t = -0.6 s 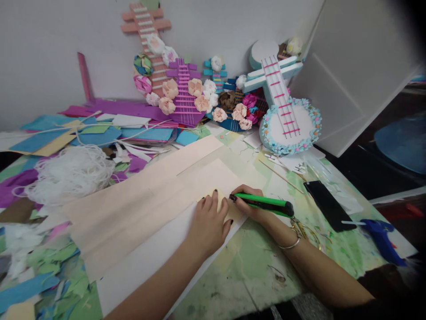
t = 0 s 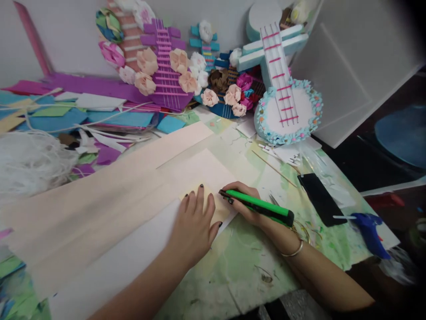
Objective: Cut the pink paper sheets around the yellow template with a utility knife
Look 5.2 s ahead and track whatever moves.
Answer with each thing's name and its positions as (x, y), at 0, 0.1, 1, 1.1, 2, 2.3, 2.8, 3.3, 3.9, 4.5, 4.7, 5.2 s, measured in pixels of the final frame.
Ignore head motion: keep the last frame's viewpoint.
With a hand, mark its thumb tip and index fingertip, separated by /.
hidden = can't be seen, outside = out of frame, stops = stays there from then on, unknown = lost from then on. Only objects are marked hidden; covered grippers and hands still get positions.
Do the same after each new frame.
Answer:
green and black utility knife: (257, 205) (257, 207) (253, 208) (253, 210) (255, 215) (254, 215) (257, 214) (257, 217) stops

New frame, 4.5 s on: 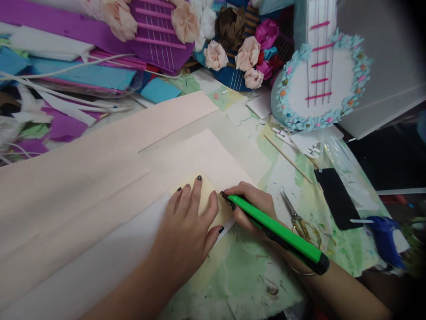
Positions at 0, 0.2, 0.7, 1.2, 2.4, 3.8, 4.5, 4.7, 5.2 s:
green and black utility knife: (274, 228) (274, 228) (274, 230) (276, 231) (280, 230) (280, 229) (279, 229) (281, 231) (282, 235)
right hand: (238, 207)/(226, 197) (237, 208)/(226, 198) (238, 208)/(226, 199) (238, 209)/(228, 200) (240, 210)/(229, 202) (242, 210)/(231, 202) (242, 211)/(230, 203) (243, 211)/(231, 203) (243, 214)/(232, 206)

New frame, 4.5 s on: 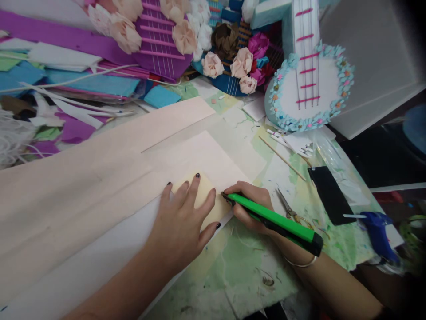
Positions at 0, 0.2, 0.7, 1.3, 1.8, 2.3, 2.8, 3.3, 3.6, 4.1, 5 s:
green and black utility knife: (272, 220) (273, 221) (274, 224) (276, 227) (279, 227) (280, 230) (284, 231) (287, 231) (289, 234) (290, 231) (285, 232)
right hand: (238, 205)/(226, 197) (239, 205)/(228, 198) (238, 207)/(228, 200) (239, 207)/(229, 202) (242, 209)/(231, 204) (245, 208)/(234, 205) (244, 211)/(234, 205) (244, 212)/(235, 208) (247, 214)/(238, 210) (247, 213)/(238, 210) (247, 210)/(235, 206)

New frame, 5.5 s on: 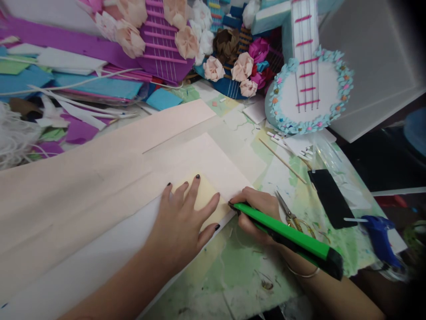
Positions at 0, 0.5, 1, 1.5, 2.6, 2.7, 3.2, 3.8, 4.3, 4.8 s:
green and black utility knife: (284, 236) (282, 234) (285, 234) (285, 235) (287, 231) (288, 230) (301, 194) (235, 154) (208, 159) (204, 163)
left hand: (215, 220)/(218, 196) (214, 220)/(218, 197) (214, 220)/(218, 197) (214, 220)/(218, 197) (216, 221)/(218, 196) (216, 221)/(219, 195) (215, 222)/(218, 195) (205, 216)/(208, 190) (214, 220)/(208, 192) (214, 221)/(207, 190)
right hand: (243, 213)/(234, 209) (241, 212)/(233, 208) (242, 213)/(234, 209) (242, 214)/(234, 210) (243, 216)/(236, 212) (244, 216)/(238, 212) (261, 174)/(250, 164) (205, 150)/(207, 146) (183, 171)/(182, 169) (182, 175)/(185, 172)

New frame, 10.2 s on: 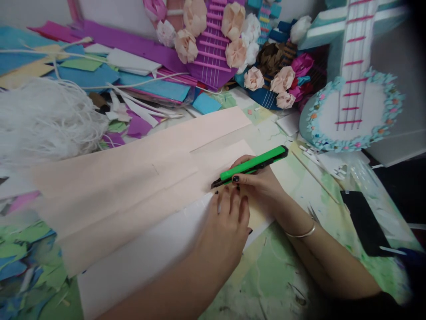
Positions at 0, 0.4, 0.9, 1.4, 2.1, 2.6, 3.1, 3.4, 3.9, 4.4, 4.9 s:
right hand: (233, 177)/(236, 167) (236, 177)/(239, 166) (229, 176)/(228, 175) (228, 178)/(231, 179) (226, 180)/(229, 181) (225, 181)/(228, 180) (227, 179)/(231, 179) stops

